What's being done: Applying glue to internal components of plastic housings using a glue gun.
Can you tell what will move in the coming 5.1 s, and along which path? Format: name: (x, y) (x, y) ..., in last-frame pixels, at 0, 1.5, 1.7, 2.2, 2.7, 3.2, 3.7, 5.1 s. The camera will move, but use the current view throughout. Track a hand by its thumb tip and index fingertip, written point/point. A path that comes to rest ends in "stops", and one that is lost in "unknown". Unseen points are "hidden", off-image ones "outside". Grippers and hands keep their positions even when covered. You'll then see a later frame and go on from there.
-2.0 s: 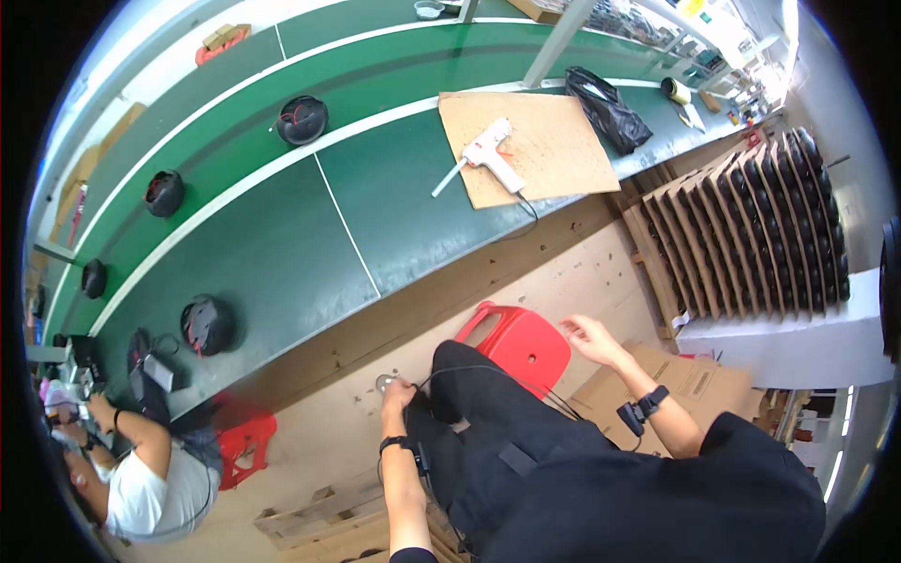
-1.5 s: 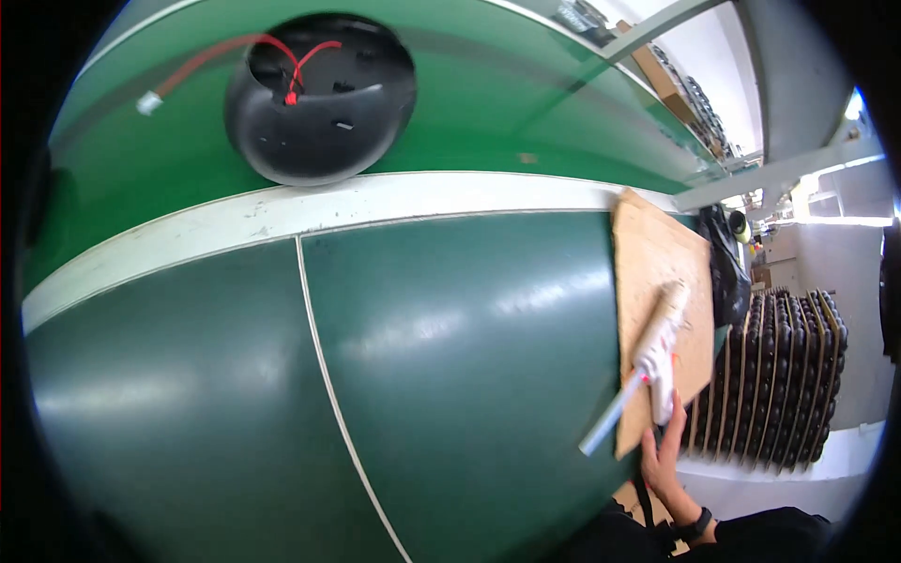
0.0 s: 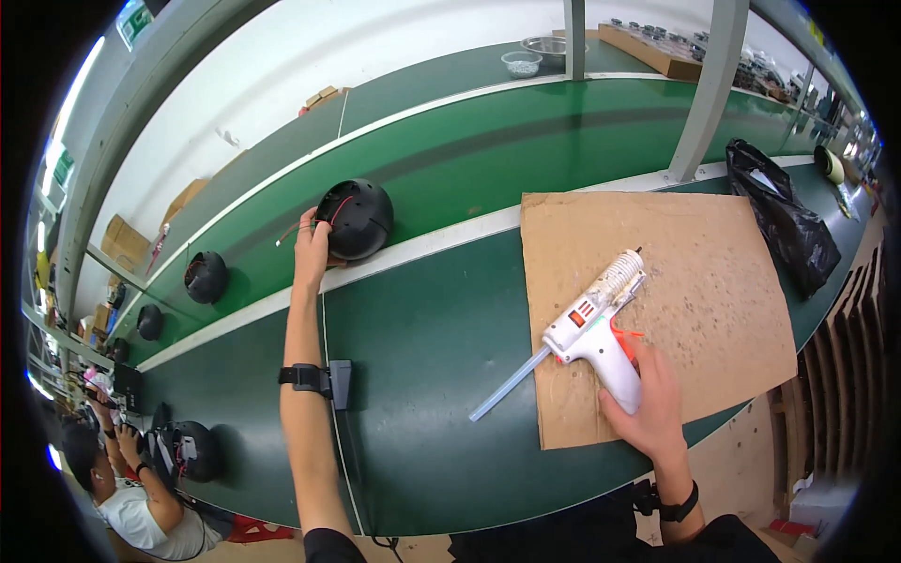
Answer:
white hot glue gun: (594, 321) (614, 409) (627, 454) (570, 524) (528, 538) (536, 537) (541, 527) outside
round black housing with red wires: (353, 220) (450, 472) (418, 498) stops
left hand: (326, 224)/(321, 206) (405, 484)/(393, 479) (417, 468)/(410, 460) (402, 455)/(392, 446) (399, 454)/(406, 444) (381, 458)/(402, 452) (364, 469)/(383, 470) (384, 472)/(358, 475)
right hand: (608, 394)/(626, 339) (628, 459)/(618, 426) (650, 511)/(647, 468) outside/(588, 513) outside/(559, 541) outside/(563, 556) outside/(571, 548) outside/(532, 561)

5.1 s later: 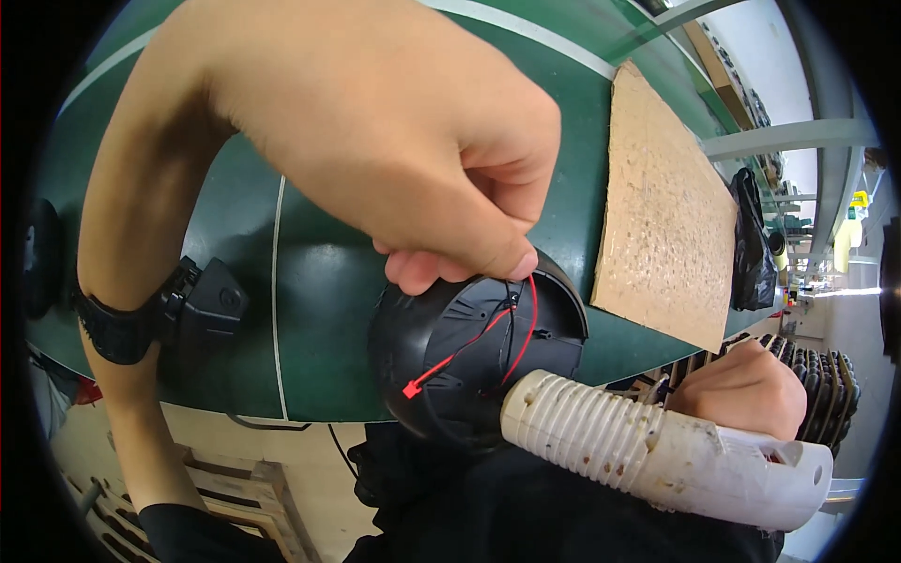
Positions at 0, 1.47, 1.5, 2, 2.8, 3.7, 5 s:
white hot glue gun: (669, 453) (697, 429) (697, 430) (706, 393) (716, 258) (692, 264) (721, 316)
round black housing with red wires: (476, 352) (476, 352) (476, 352) (476, 352) (554, 134) (583, 113) (583, 113)
round black housing with red wires: hidden hidden hidden hidden hidden (371, 27) (500, 270)
left hand: (540, 272)/(435, 277) (375, 347)/(463, 335) (376, 352)/(465, 338) (360, 343)/(475, 256) (488, 232)/(503, 35) (224, 147)/(242, 74) (556, 141)/(531, 133)
right hand: (689, 468)/(683, 440) (700, 460)/(699, 421) (701, 458)/(701, 419) (732, 428)/(732, 394) (696, 323)/(684, 248) (679, 319)/(662, 267) (721, 421)/(698, 358)

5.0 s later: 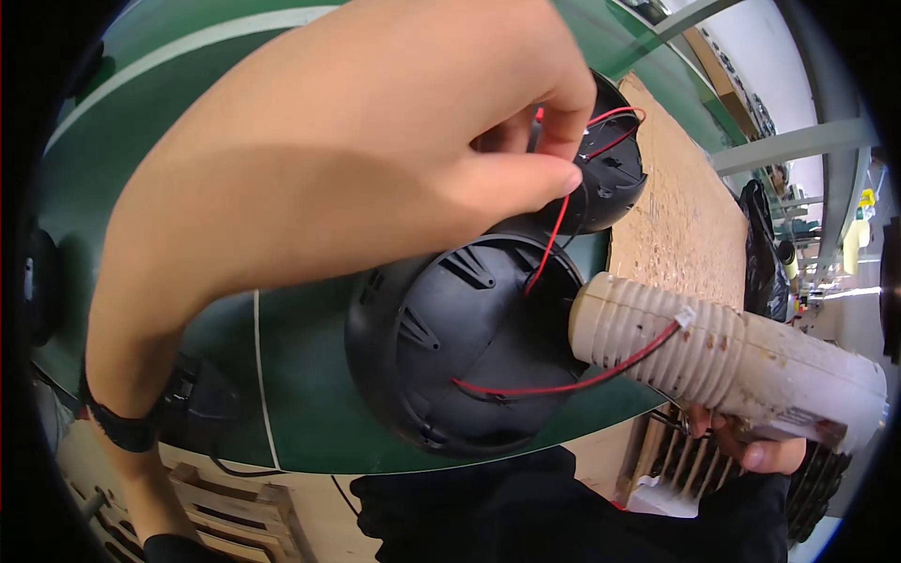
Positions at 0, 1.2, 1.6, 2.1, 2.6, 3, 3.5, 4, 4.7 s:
white hot glue gun: (732, 363) (731, 396) (723, 382) (719, 383) (715, 378) (714, 379) (703, 445) (691, 438) (702, 427)
left hand: (539, 185)/(509, 177) (401, 273)/(459, 269) (404, 322)/(477, 323) (415, 419)/(422, 385) (377, 367)/(389, 351) (419, 296)/(420, 275) (502, 207)/(450, 185) (515, 170)/(416, 209) (244, 351)/(267, 338)
right hand: (726, 477)/(705, 410) (729, 471)/(712, 410) (730, 471)/(715, 414) (727, 472)/(714, 423) (742, 467)/(733, 422) (738, 467)/(730, 425) (714, 483)/(700, 447) (701, 473)/(688, 433) (701, 481)/(698, 434)

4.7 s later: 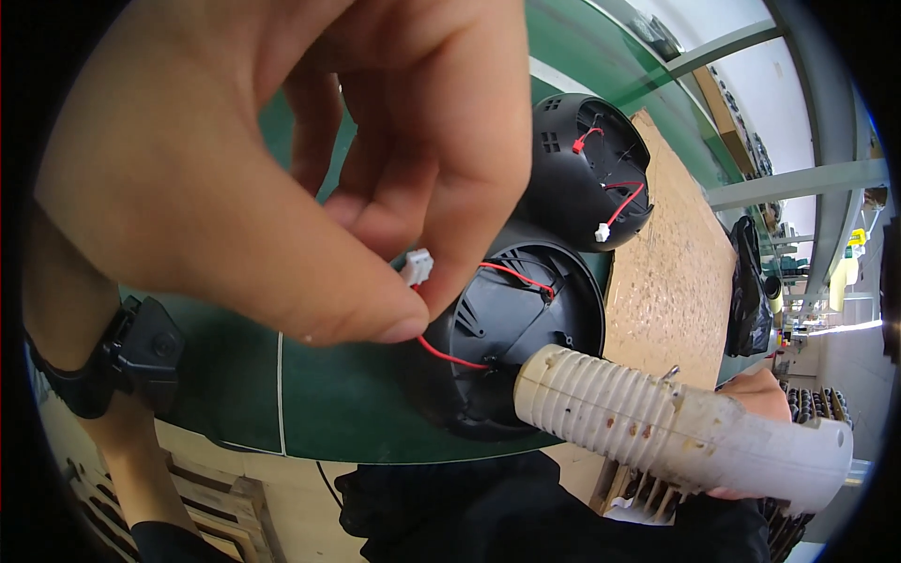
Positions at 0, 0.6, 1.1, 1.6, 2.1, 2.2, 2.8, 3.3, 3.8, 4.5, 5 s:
white hot glue gun: (687, 434) (693, 452) (702, 410) (711, 394) (716, 388) (720, 380) (759, 329) (763, 328) (680, 242) (706, 296) hidden
round black housing with red wires: (586, 172) (586, 172) (586, 172) (586, 172) (586, 172) (586, 172) (586, 172) (586, 172) (586, 172) (635, 233) (611, 146)
round black housing with red wires: (504, 331) (504, 331) (504, 331) (504, 331) (504, 331) (504, 331) (504, 331) (504, 331) (506, 348) (344, 397) hidden
left hand: (329, 315)/(360, 303) (383, 335)/(406, 307) (428, 228)/(376, 192) (442, 217)/(386, 180) (463, 203)/(404, 174) (479, 200)/(415, 175) (570, 159)/(440, 199) (332, 218)/(361, 115) (481, 440)/(387, 213) (427, 424)/(204, 386) unknown
right hand: (686, 482)/(683, 440) (710, 508)/(715, 445) (720, 512)/(728, 437) (711, 496)/(718, 414) (721, 477)/(737, 383) (730, 467)/(749, 368) (784, 404)/(808, 313) (758, 384)/(763, 342) (680, 290)/(695, 257) (611, 231)/(622, 78) (626, 220)/(617, 55)

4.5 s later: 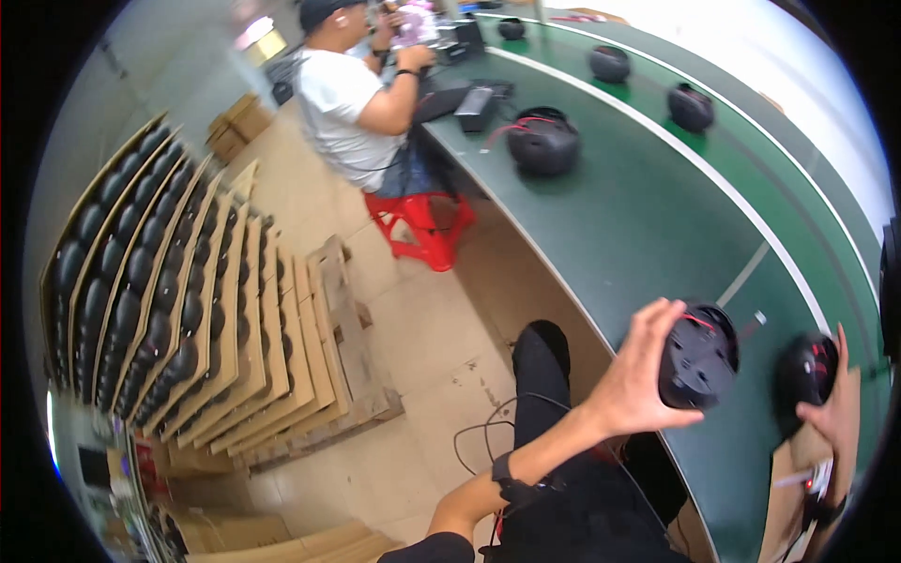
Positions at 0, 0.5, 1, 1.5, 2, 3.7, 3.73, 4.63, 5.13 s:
round black housing with red wires: (808, 373) (809, 344) (353, 94) (306, 99) (213, 102) (98, 213) stops
round black housing with red wires: (695, 356) (509, 252) (154, 197) (99, 85) hidden (87, 237) stops
left hand: (690, 412)/(676, 298) (537, 319)/(466, 226) (158, 230)/(160, 232) unknown
right hand: (799, 408)/(841, 324) (808, 393)/(842, 308) (312, 74)/(431, 40) (300, 82)/(341, 78) (209, 82)/(235, 82) (95, 218)/(80, 224) (95, 217)/(79, 227) (93, 249)/(88, 234) (93, 254)/(85, 236)

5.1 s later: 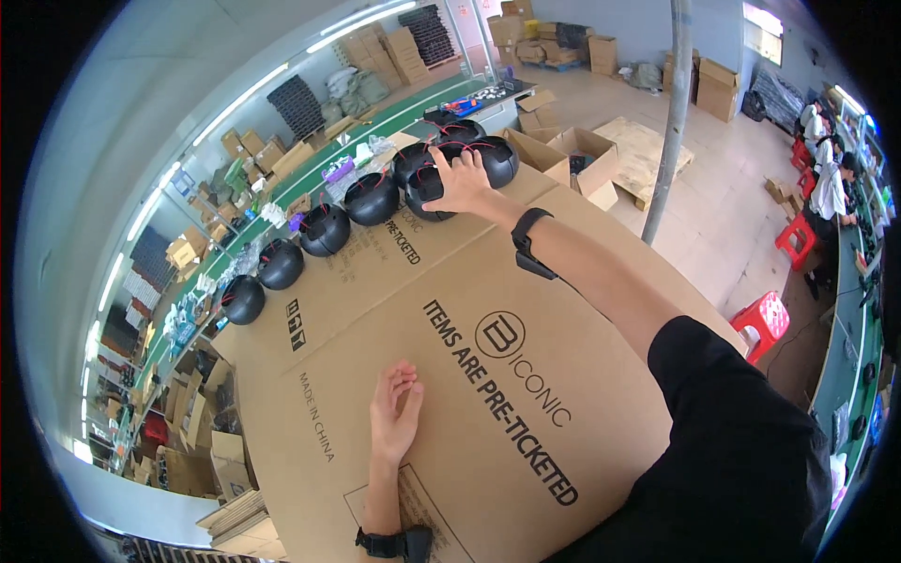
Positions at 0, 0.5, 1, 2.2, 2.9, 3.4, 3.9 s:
left hand: (414, 385)/(408, 367) (422, 391)/(409, 370) outside/(346, 534) (315, 545)/(321, 524) outside outside outside
right hand: (428, 208)/(435, 147) (457, 208)/(452, 156) (641, 437)/(619, 398) (610, 461)/(615, 433) outside outside outside

